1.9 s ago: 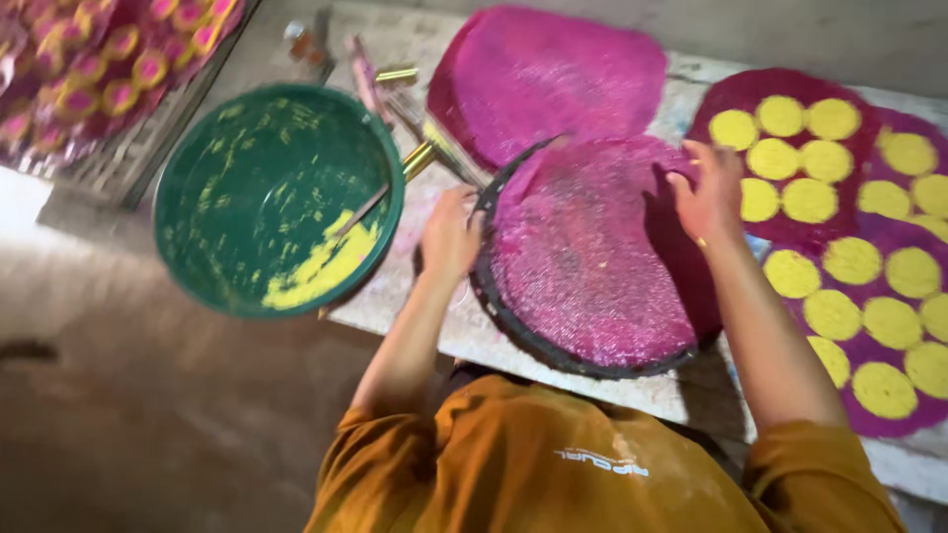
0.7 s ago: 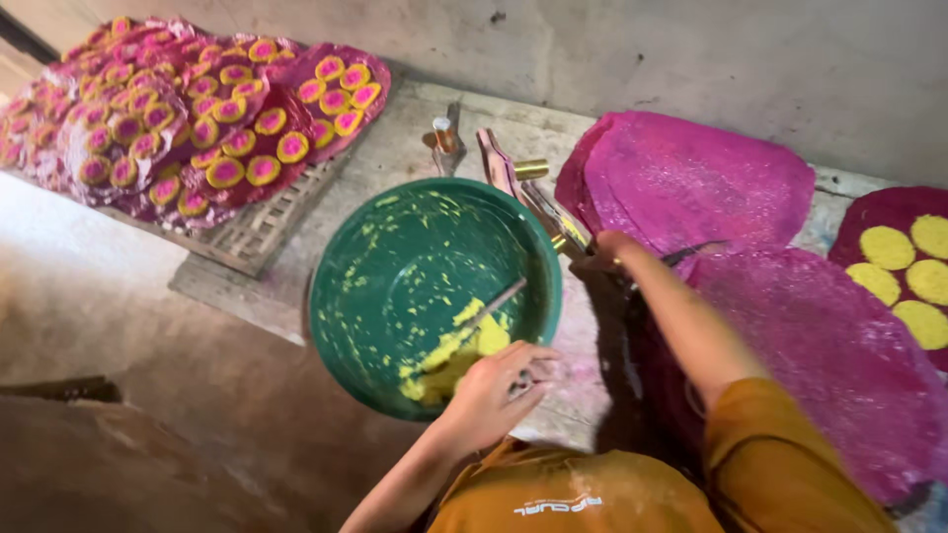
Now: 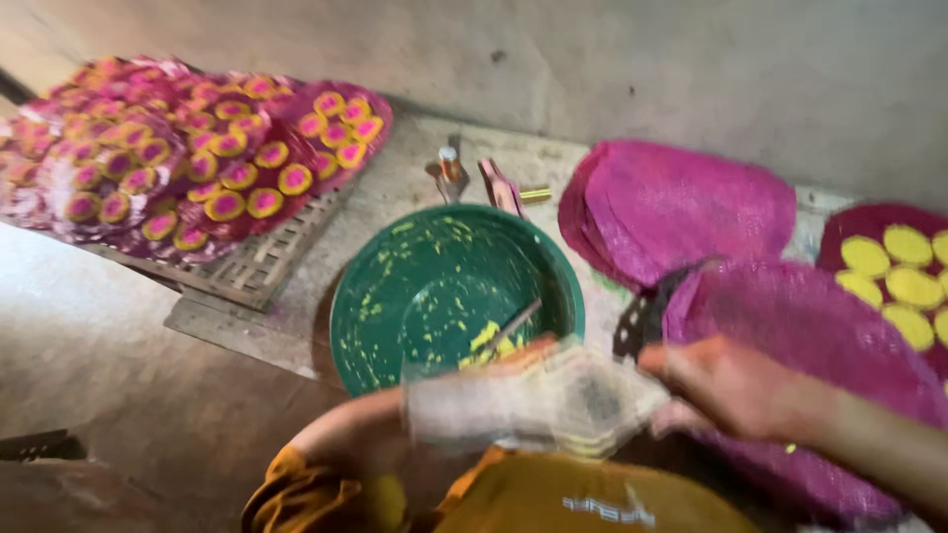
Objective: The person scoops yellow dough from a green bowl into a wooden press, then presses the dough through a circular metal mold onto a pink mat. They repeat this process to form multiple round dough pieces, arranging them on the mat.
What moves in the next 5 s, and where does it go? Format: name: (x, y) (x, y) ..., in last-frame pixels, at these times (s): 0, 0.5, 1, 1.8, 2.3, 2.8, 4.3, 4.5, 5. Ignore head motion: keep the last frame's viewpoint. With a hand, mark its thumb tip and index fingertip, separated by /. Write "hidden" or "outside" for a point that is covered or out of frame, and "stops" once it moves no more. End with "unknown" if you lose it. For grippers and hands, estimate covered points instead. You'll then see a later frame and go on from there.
wooden dough press with brass cylinder: (570, 400) outside (451, 375) (383, 382) (378, 380) (378, 372) (452, 305) (444, 308) (400, 273)
dough spatula: (508, 327) (508, 327) (508, 354) (507, 406) (508, 402) (502, 397) (490, 323) (487, 327) (478, 352)
left hand: (580, 407)/(608, 384) (567, 531)/(592, 502) (441, 425)/(465, 409) (369, 375)/(357, 351) (372, 374)/(352, 350) (394, 373)/(356, 348) (460, 338)/(445, 284) (442, 324)/(434, 287) (402, 285)/(375, 247)
right hand: (642, 418)/(638, 365) outside/(721, 518) (540, 274)/(518, 263) (514, 408)/(506, 405) (530, 412)/(497, 396) (516, 410)/(499, 396) (495, 325)/(493, 318) (517, 338)/(508, 327) (491, 364)/(476, 329)

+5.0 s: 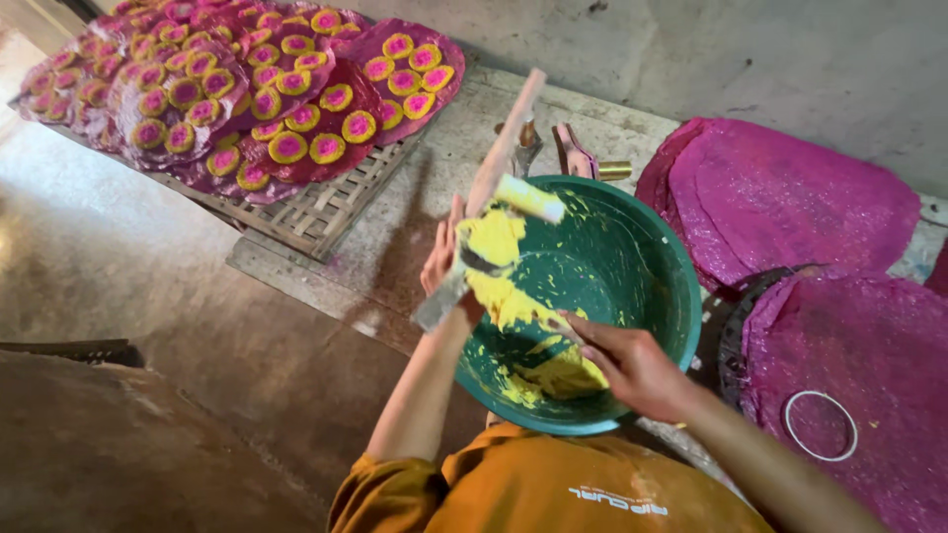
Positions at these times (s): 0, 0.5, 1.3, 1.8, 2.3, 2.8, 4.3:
wooden dough press with brass cylinder: (489, 234) (511, 223) (492, 212) (522, 247) (510, 281) (534, 274) (525, 159)
dough spatula: (551, 321) (557, 310) (562, 299) (614, 270) (617, 307) (593, 306) (601, 333)
left hand: (497, 249)/(473, 204) (518, 249)/(501, 198) (484, 231)/(488, 210) (523, 265)/(501, 209) (534, 303)/(525, 264) (544, 312)/(541, 254) (545, 196)/(542, 172)
right hand: (588, 342)/(574, 304) (590, 335)/(578, 301) (589, 322)/(581, 287) (638, 284)/(614, 268) (690, 331)/(668, 310) (650, 329)/(642, 314) (622, 354)/(613, 319)

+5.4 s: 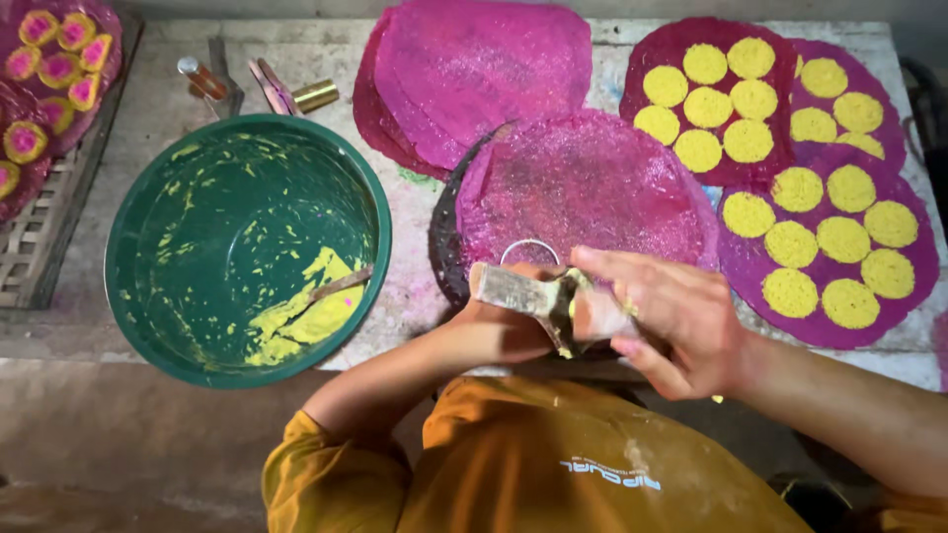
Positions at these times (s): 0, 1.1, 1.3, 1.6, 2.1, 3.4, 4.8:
wooden dough press with brass cylinder: (563, 303) (563, 227) (540, 224) (553, 233) (535, 212) (681, 227) (618, 236)
metal ring mold: (530, 258) (530, 258) (530, 258) (530, 258) (530, 258) (542, 265) (524, 238)
left hand: (587, 336)/(595, 314) (435, 186)/(446, 158) (418, 181)/(426, 170) (442, 186)/(447, 174) (427, 155)/(440, 151) (549, 301)/(529, 215) (496, 209)/(512, 169)
right hand: (614, 329)/(591, 271) (633, 219)/(629, 260) (601, 222)/(604, 280) (606, 226)/(613, 287) (589, 225)/(594, 263) (720, 284)/(703, 279) (684, 277)/(642, 278)

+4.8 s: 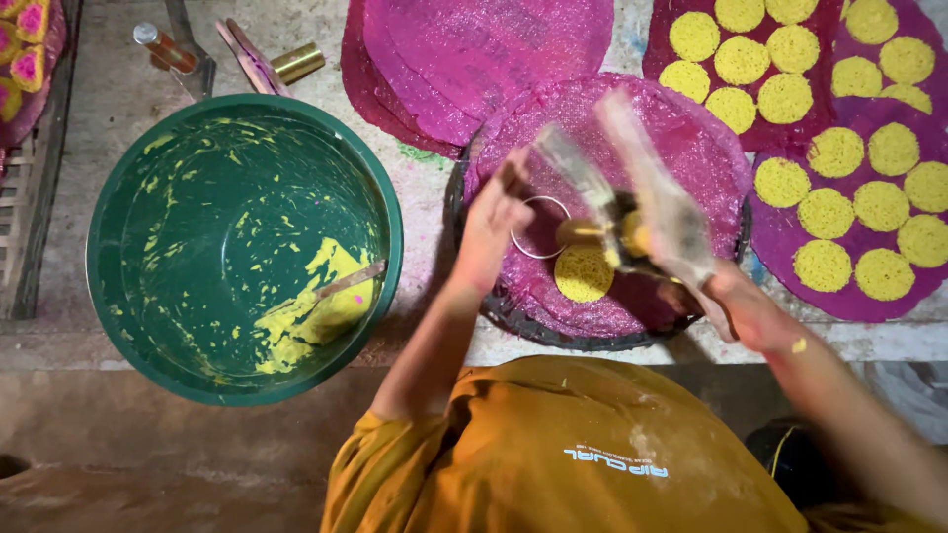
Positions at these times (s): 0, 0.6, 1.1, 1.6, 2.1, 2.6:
wooden dough press with brass cylinder: (640, 225) (544, 202) (552, 188) (563, 196) (546, 184) (699, 190)
left hand: (515, 206)/(528, 156) (402, 138)/(440, 155) (425, 126)/(456, 144) (448, 138)/(471, 152) (429, 123)/(457, 138) (553, 279)/(536, 189)
right hand: (714, 274)/(663, 269) (598, 204)/(615, 244) (600, 192)/(617, 208) (613, 192)/(639, 227) (596, 189)/(607, 208) (751, 258)/(686, 257)

